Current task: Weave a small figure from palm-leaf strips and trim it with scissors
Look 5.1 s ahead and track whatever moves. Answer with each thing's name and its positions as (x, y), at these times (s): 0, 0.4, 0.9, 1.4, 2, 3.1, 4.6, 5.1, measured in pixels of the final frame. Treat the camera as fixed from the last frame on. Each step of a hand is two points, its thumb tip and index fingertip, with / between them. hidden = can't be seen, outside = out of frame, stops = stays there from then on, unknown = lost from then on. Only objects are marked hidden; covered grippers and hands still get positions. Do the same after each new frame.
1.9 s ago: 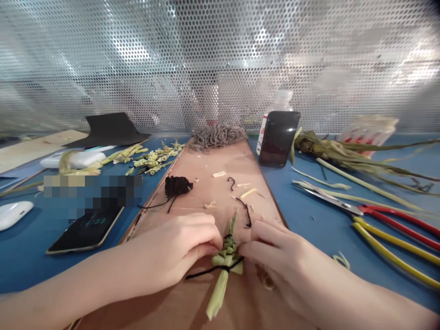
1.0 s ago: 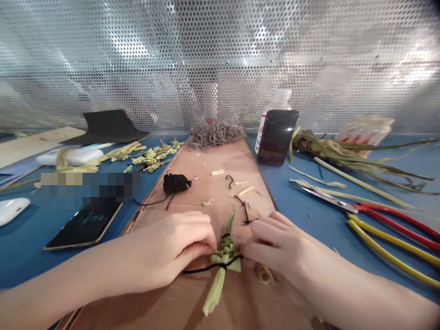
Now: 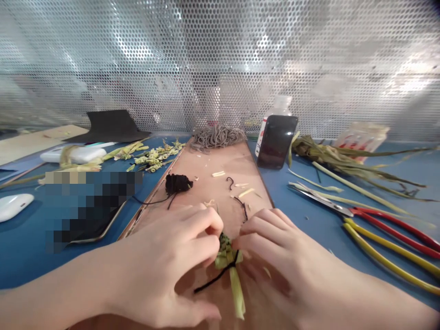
woven palm-leaf figure: (228, 257) (226, 258) (226, 254) (228, 247) (230, 242) (243, 240) (234, 240) (233, 300)
short black yarn tie: (225, 270) (224, 266) (226, 268) (228, 254) (231, 233) (239, 221) (233, 222) (226, 281)
left hand: (213, 297)/(201, 274) (213, 270)/(206, 271) (213, 263)/(208, 272) (212, 249)/(211, 260) (205, 234)/(215, 242) (219, 217)/(223, 225) (202, 216)/(218, 218) (201, 261)/(212, 265)
right hand: (256, 264)/(240, 262) (237, 259)/(232, 264) (238, 261)/(238, 275) (249, 254)/(244, 268) (255, 241)/(244, 247) (254, 229)/(254, 246) (268, 225)/(239, 228) (266, 310)/(248, 299)

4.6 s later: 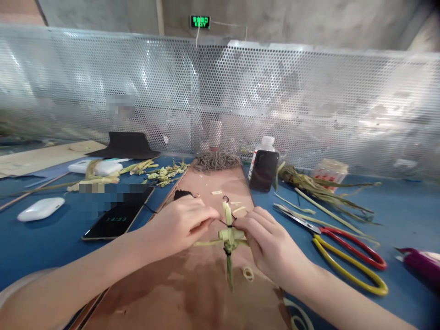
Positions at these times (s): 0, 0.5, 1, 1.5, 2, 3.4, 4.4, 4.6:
woven palm-leaf figure: (229, 237) (227, 269) (223, 269) (223, 266) (221, 260) (220, 257) (217, 262) (217, 263)
short black yarn tie: (229, 225) (223, 260) (224, 259) (222, 255) (222, 244) (223, 244) (219, 251) (218, 252)
left hand: (208, 219)/(218, 222) (208, 245)/(214, 250) (217, 246)/(223, 249) (227, 243)/(221, 238) (224, 233)/(221, 241) (228, 242)/(222, 253) stops
right hand: (252, 228)/(233, 230) (245, 269)/(236, 273) (244, 270)/(226, 256) (232, 251)/(229, 236) (239, 243)/(229, 247) (236, 249)/(231, 256) (225, 252)/(224, 257) (226, 252)/(223, 258)

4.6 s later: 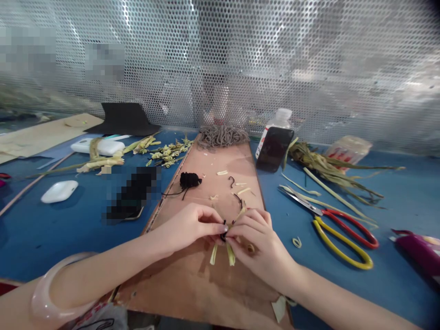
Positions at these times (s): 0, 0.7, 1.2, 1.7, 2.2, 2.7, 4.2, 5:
woven palm-leaf figure: (223, 245) (222, 245) (223, 241) (223, 238) (223, 237) (221, 236) stops
short black yarn tie: (223, 236) (224, 230) stops
left hand: (232, 230)/(226, 234) (230, 229)/(224, 233) (227, 225)/(223, 227) (229, 224)/(224, 229) (231, 225)/(225, 230) (233, 226)/(226, 228) (232, 227)/(225, 234) (224, 222)/(221, 226)

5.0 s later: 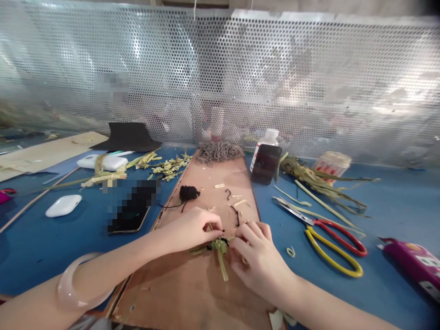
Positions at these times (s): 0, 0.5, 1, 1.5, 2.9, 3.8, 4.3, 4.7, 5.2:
woven palm-leaf figure: (217, 247) (215, 248) (212, 246) (213, 247) (217, 253) (216, 254) (216, 251) (215, 252) (215, 256)
left hand: (222, 233)/(219, 237) (213, 234)/(208, 239) (207, 232)/(201, 238) (210, 236)/(203, 240) (214, 240)/(213, 247) (206, 240)/(205, 254) (211, 238)/(207, 247) (209, 239)/(207, 246) (206, 243)/(208, 241)
right hand: (236, 249)/(233, 254) (234, 254)/(233, 258) (240, 259)/(240, 263) (256, 252)/(243, 250) (227, 251)/(229, 255) (230, 252)/(234, 263) (234, 240)/(236, 247) (232, 240)/(233, 245) (231, 237)/(233, 243)

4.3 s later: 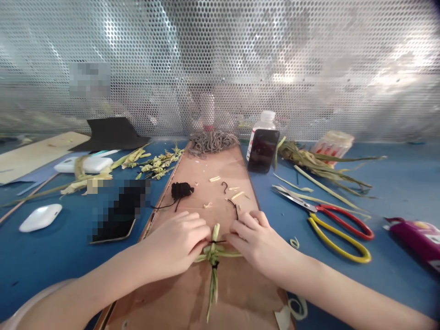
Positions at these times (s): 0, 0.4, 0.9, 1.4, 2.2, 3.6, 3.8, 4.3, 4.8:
woven palm-leaf figure: (214, 252) (213, 253) (213, 258) (214, 252) (215, 255) (220, 259) (219, 259) (219, 260) (218, 268)
short black yarn tie: (215, 242) (215, 241) (215, 245) (224, 238) (229, 239) (218, 247) (217, 247) (222, 246) (223, 250)
left hand: (207, 239)/(203, 248) (205, 240)/(204, 248) (202, 246)/(204, 242) (227, 243)/(225, 245) (228, 251)/(227, 249) (233, 248)/(225, 243) (236, 254)/(227, 244) (230, 244)/(228, 248) (227, 250)/(223, 252)
right hand: (232, 238)/(235, 245) (231, 238)/(232, 243) (230, 235)/(232, 241) (235, 238)/(228, 237) (231, 243)/(229, 242) (226, 232)/(239, 242) (224, 233)/(236, 242) (230, 252)/(228, 240) (231, 240)/(231, 247)

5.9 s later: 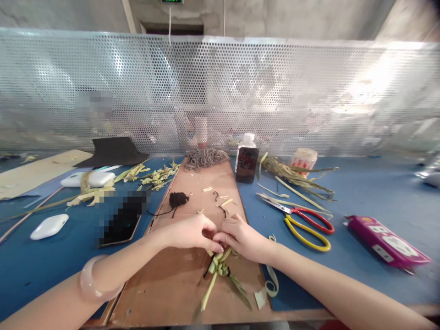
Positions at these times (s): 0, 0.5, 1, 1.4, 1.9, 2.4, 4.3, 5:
woven palm-leaf figure: (219, 264) (219, 264) (219, 266) (219, 269) (216, 263) (220, 255) (220, 261) (216, 259)
short black yarn tie: (212, 258) (214, 254) (213, 258) (214, 262) (212, 259) (213, 249) (216, 258) (211, 257)
red and yellow scissors: (289, 213) (289, 213) (289, 215) (296, 215) (293, 240) (288, 288) (261, 280) (254, 279)
long pale palm-leaf strip: (285, 202) (285, 202) (285, 202) (286, 211) (228, 307) stops
left hand: (222, 253)/(209, 247) (223, 251)/(215, 251) (219, 251)/(214, 253) (216, 255)/(215, 256) (216, 251)/(213, 253) (216, 242)/(212, 246) (216, 249)/(215, 251) (216, 247)/(215, 253)
right hand: (215, 237)/(222, 246) (245, 214)/(249, 213) (299, 224)/(303, 224) (318, 231)/(314, 226) unknown

